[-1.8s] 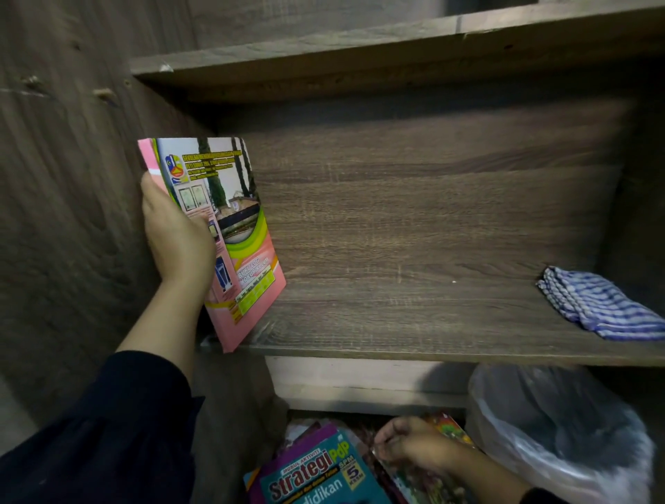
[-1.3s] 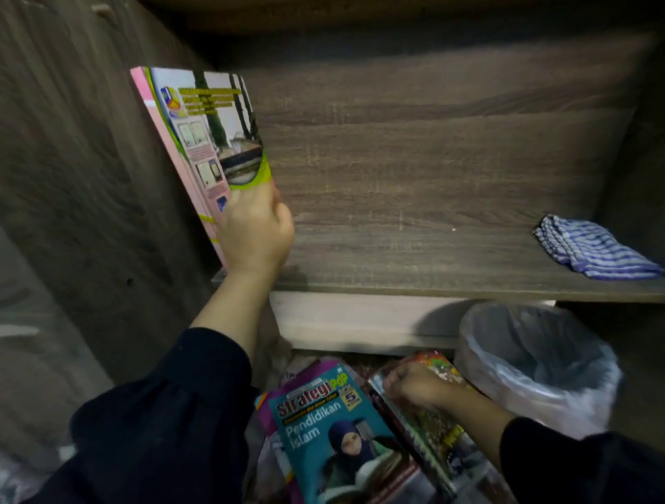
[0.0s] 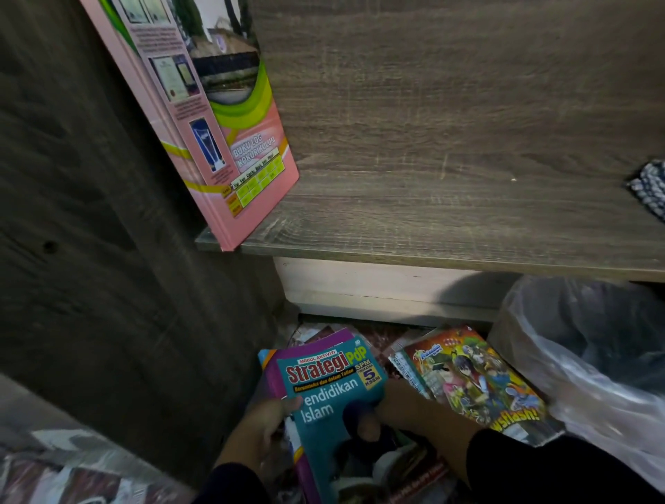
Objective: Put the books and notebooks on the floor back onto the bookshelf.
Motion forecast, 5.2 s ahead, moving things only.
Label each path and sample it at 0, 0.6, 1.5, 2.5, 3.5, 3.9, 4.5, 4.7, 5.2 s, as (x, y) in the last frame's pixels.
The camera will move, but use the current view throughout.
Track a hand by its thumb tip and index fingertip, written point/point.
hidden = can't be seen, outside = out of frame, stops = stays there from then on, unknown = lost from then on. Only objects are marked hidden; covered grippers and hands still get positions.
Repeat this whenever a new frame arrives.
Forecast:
stack of purple notebooks: (291, 431) (282, 417) (328, 432) (315, 351) (329, 94) (236, 85) (215, 89) (208, 87) (202, 92)
teal Pendidikan Islam book: (348, 426) (347, 426) (440, 385) (454, 385) stops
left hand: (307, 407)/(306, 409) (298, 389)/(301, 388) (289, 383)/(285, 374) (284, 347)/(279, 321) (242, 128)/(243, 88) (213, 80)/(172, 67) (213, 135)/(164, 104) (219, 123)/(154, 104) (339, 328)/(333, 331)
right hand: (374, 408)/(378, 404) (384, 403)/(386, 395) (476, 344)/(486, 328) (358, 356)/(357, 335) (495, 170)/(493, 148) (458, 234)/(444, 218) (448, 239)/(433, 222) (457, 243)/(435, 237) (483, 374)/(482, 369)

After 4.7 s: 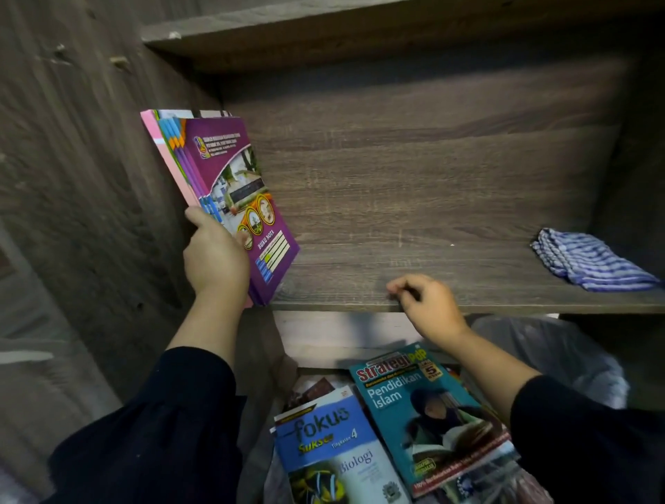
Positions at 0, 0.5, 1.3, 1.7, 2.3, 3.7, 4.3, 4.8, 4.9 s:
stack of purple notebooks: (235, 206) (222, 215) stops
teal Pendidikan Islam book: (426, 414) (426, 414) (407, 404) (400, 422) (327, 360) (262, 218) (258, 214) stops
left hand: (241, 226)/(204, 218) (328, 369)/(323, 372) (368, 387)/(372, 370) (367, 370)/(378, 352) (308, 302)/(330, 277) (269, 263)/(264, 272) (267, 272)/(253, 280) (306, 272)/(309, 264) (302, 272)/(315, 258)
right hand: (403, 293)/(387, 290) (446, 402)/(449, 400) (428, 394)/(431, 387) (431, 375)/(436, 365) (432, 316)/(442, 334) (434, 311)/(440, 330) (434, 310)/(441, 332) (436, 305)/(439, 324) (429, 302)/(433, 315)

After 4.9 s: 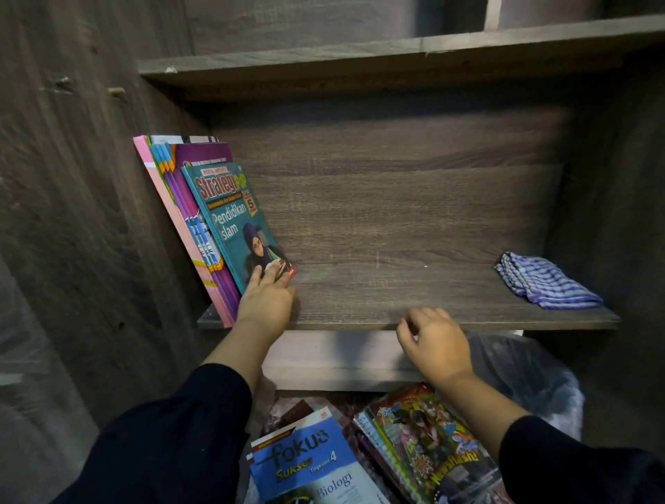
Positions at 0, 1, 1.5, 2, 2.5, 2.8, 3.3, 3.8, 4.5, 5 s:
blue Fokus Biologi book: (312, 476) (312, 476) (312, 476) (310, 481) (311, 478) (310, 468) (292, 432) (303, 438) (356, 313) (368, 274)
blue Fokus Kimia book: hidden hidden hidden hidden hidden hidden (310, 368) (306, 378) (347, 366) (381, 355)
left hand: (284, 292)/(297, 278) (282, 303)/(285, 297) (279, 426)/(290, 401) (285, 476)/(278, 472) (302, 470)/(291, 474) (298, 460)/(299, 447) (274, 446)/(274, 423) (270, 461)/(270, 417) (308, 304)/(310, 296) (328, 271)/(319, 267)
right hand: (405, 321)/(409, 333) (364, 328)/(367, 326) (355, 454)/(352, 452) (348, 475)/(348, 484) (349, 471)/(353, 471) (330, 466)/(334, 470) (327, 437)/(337, 415) (344, 455)/(345, 414) (394, 288)/(389, 280) (407, 260)/(408, 268)

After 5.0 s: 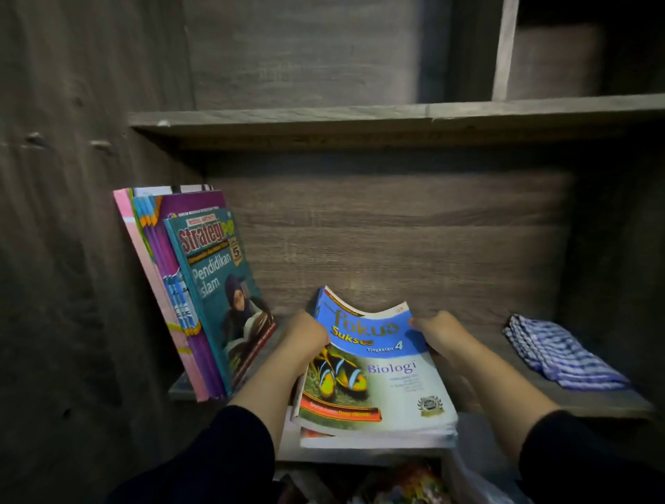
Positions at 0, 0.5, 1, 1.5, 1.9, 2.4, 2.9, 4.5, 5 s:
blue Fokus Biologi book: (369, 364) (270, 295) (237, 301) (233, 293) stops
blue Fokus Kimia book: (379, 439) (375, 377) (370, 375) (369, 375) (379, 378) (322, 309) (255, 293) (249, 294) (249, 294)
left hand: (322, 333)/(313, 326) (245, 277)/(232, 273) (242, 306)/(215, 306) (283, 339)/(272, 360) (329, 354)/(334, 357) (283, 282)/(285, 293) (248, 302)/(232, 304) outside/(280, 496) unknown
right hand: (409, 324)/(410, 332) (408, 342)/(413, 352) (406, 341)/(412, 346) (421, 350)/(416, 353) (428, 358)/(423, 363) (419, 347)/(415, 354) (420, 354)/(417, 363) outside unknown

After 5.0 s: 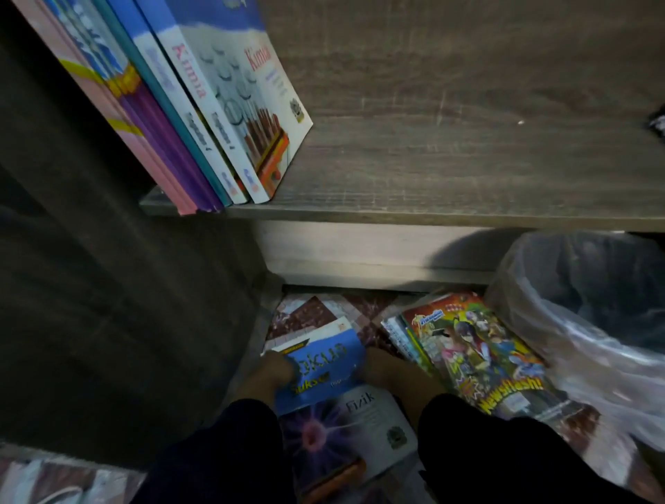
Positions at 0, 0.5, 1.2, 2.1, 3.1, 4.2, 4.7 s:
blue Fokus Fizik book: (338, 410) (335, 408) (317, 354) (388, 296) (480, 165) (240, 31) (194, 54)
blue Fokus Kimia book: hidden hidden (306, 277) (401, 127) (590, 230) (501, 190) (504, 192)

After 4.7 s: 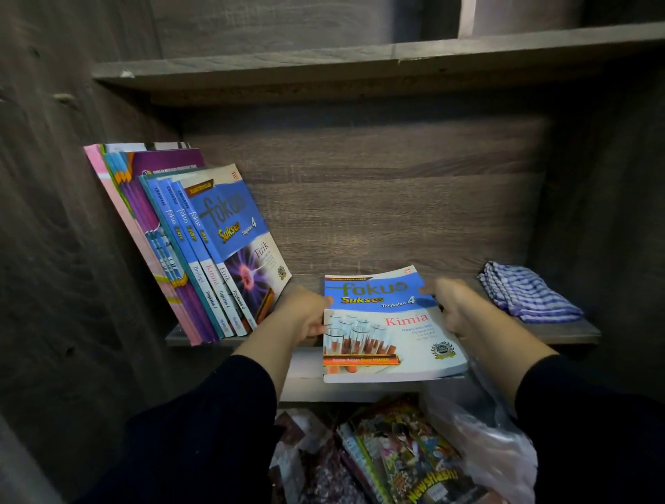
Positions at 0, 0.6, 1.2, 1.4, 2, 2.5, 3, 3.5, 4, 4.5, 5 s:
blue Fokus Kimia book: (389, 324) (325, 249) (250, 250) (246, 239) (243, 247) stops
colourful comic and spiral notebook stack: (405, 457) (405, 457) (405, 457) (405, 457) (405, 457) (405, 457) (405, 457) (399, 461) (401, 460) (398, 458) (385, 443)
left hand: (330, 300)/(328, 300) (287, 241)/(278, 248) (255, 264)/(233, 272) (280, 316)/(287, 303) (275, 321)/(275, 318) (343, 355)/(333, 349) (350, 429)/(350, 435) (395, 458)/(375, 472) (388, 465)/(377, 468) (385, 456)/(360, 457) (366, 447)/(364, 430)
right hand: (419, 294)/(419, 293) (407, 266)/(404, 252) (408, 278)/(404, 265) (406, 287)/(399, 281) (411, 298)/(403, 296) (415, 368)/(404, 370) (431, 460)/(425, 407) (413, 450)/(423, 439) (411, 453)/(425, 448) (408, 460)/(421, 457) (395, 417)/(404, 431)

